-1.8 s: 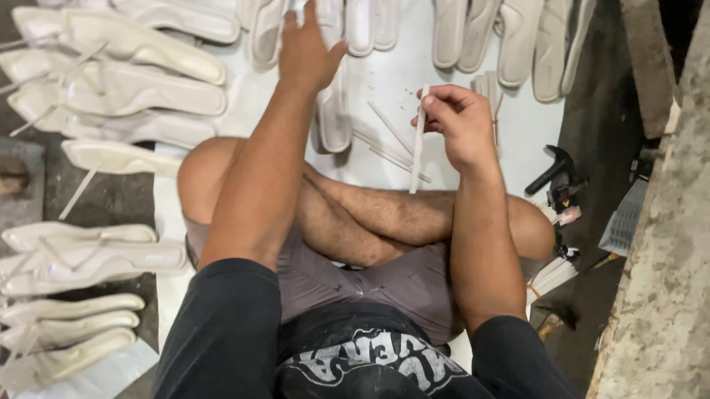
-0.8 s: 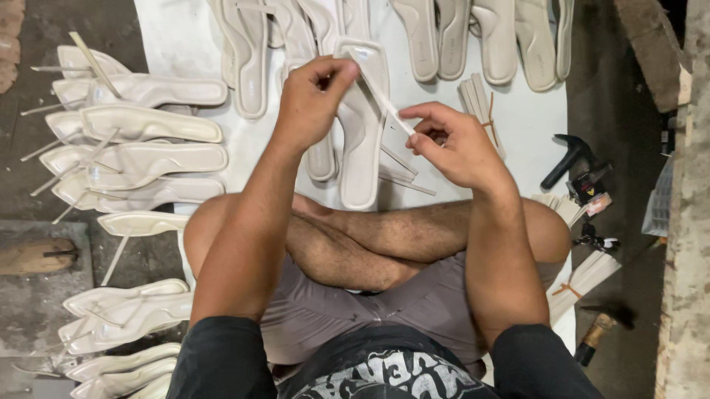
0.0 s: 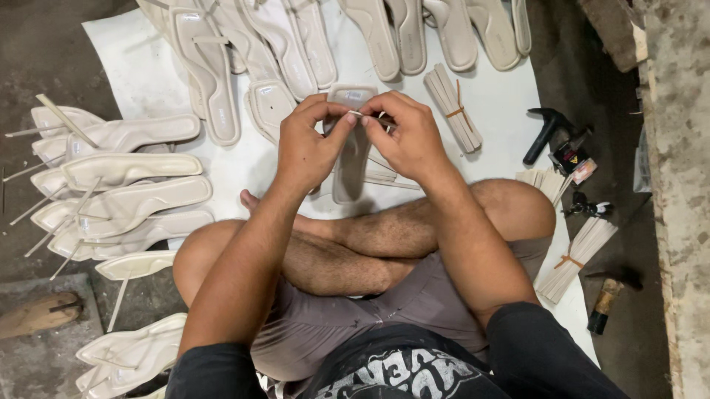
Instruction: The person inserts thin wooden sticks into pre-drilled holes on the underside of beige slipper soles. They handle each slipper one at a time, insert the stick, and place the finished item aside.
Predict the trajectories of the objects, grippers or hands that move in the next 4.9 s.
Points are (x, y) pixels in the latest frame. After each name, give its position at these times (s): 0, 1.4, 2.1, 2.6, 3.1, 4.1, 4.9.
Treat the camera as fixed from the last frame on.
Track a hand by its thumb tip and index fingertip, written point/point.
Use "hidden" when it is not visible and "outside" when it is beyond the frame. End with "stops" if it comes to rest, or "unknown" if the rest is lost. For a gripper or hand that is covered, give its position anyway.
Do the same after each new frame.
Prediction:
beige slipper sole: (351, 144) (370, 144) (373, 122) (383, 115) (378, 134) (370, 143) (340, 126)
thin flat pale stick: (364, 115) (379, 118) (395, 116) (407, 105) (396, 119) (396, 124) (369, 91)
left hand: (351, 118)/(347, 114) (356, 126)/(348, 70) (368, 129)/(370, 74) (381, 133)/(379, 84) (380, 125)/(369, 90) (356, 111)/(376, 100) (331, 134)/(346, 96)
right hand: (362, 122)/(362, 110) (378, 117)/(380, 112) (381, 114)/(397, 99) (386, 110)/(406, 98) (385, 115)/(385, 105) (384, 121)/(388, 113) (366, 116)/(364, 117)

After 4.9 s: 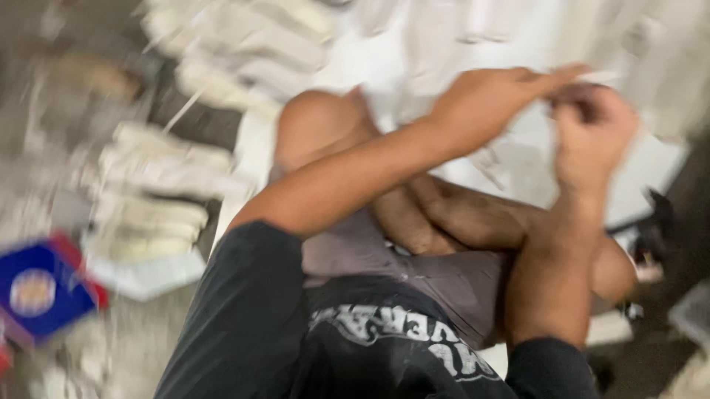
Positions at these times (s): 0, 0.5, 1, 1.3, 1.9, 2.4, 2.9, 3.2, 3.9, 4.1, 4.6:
beige slipper sole: (544, 94) (459, 98) (192, 193) (182, 200) stops
beige slipper sole: (430, 61) (430, 61) (430, 61) (430, 61) (473, 59) (552, 73) (569, 107) (565, 139) (586, 137) (586, 122) (596, 117)
thin flat pale stick: (593, 78) (309, 137) (163, 168) hidden hidden hidden hidden hidden hidden hidden hidden
thin flat pale stick: hidden hidden (447, 141) (494, 108) (666, 103) (686, 91) (640, 97) (638, 128) (607, 98) (616, 96) (631, 119)
left hand: (521, 97)/(585, 68) (451, 108)/(445, 61) (182, 195)/(159, 210) (292, 89)/(261, 62) (494, 45)/(474, 3) (557, 31)/(560, 3) (603, 64)/(592, 60) (631, 88)/(614, 82) (630, 94)/(620, 82) (620, 95)/(633, 64) (622, 114)/(664, 70)
right hand: (564, 102)/(562, 101) (576, 152)/(567, 153) (488, 150)/(507, 138) (507, 133)/(515, 133) (682, 81)/(670, 72) (686, 91)/(683, 88) (666, 91)/(645, 93) unknown

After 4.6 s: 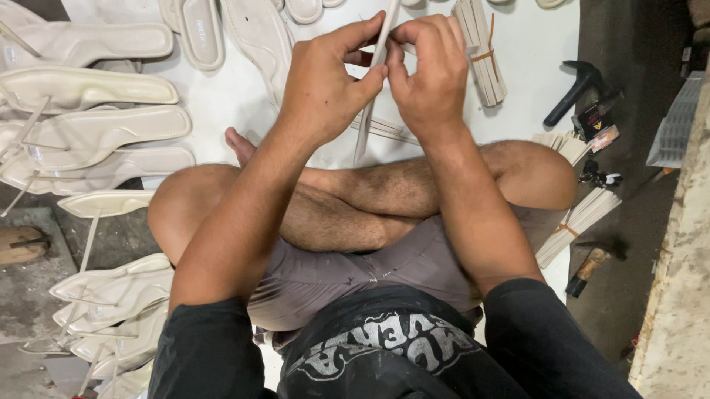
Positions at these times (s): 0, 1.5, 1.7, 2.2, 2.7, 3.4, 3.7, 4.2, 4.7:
beige slipper sole: (375, 72) (367, 76) (361, 78) (376, 56) (179, 220) (103, 285) stops
beige slipper sole: (267, 52) (267, 52) (267, 52) (267, 52) (267, 52) (267, 52) (267, 52) (299, 52) (346, 39)
thin flat pale stick: (422, 47) (404, 48) (399, 51) (402, 34) (281, 134) (130, 260) (71, 309) stops
thin flat pale stick: (365, 117) (365, 117) (365, 117) (365, 117) (351, 113) (336, 108) (332, 107) (391, 23) (352, 42)
left hand: (384, 62)/(385, 7) (368, 46)/(380, 21) (353, 35)/(370, 14) (377, 54)/outside (157, 208)/(79, 195) (136, 275)/(90, 290) (235, 91)/(189, 64) (307, 63)/(259, 23) (330, 49)/(332, 40)
right hand: (392, 39)/(400, 34) (383, 48)/(414, 41) (387, 49)/(391, 40) (401, 31)/(395, 36) (384, 71)/(379, 68) (359, 120)/(369, 122) (355, 117)/(358, 105) (394, 37)/(389, 30) (366, 57)/(362, 30)

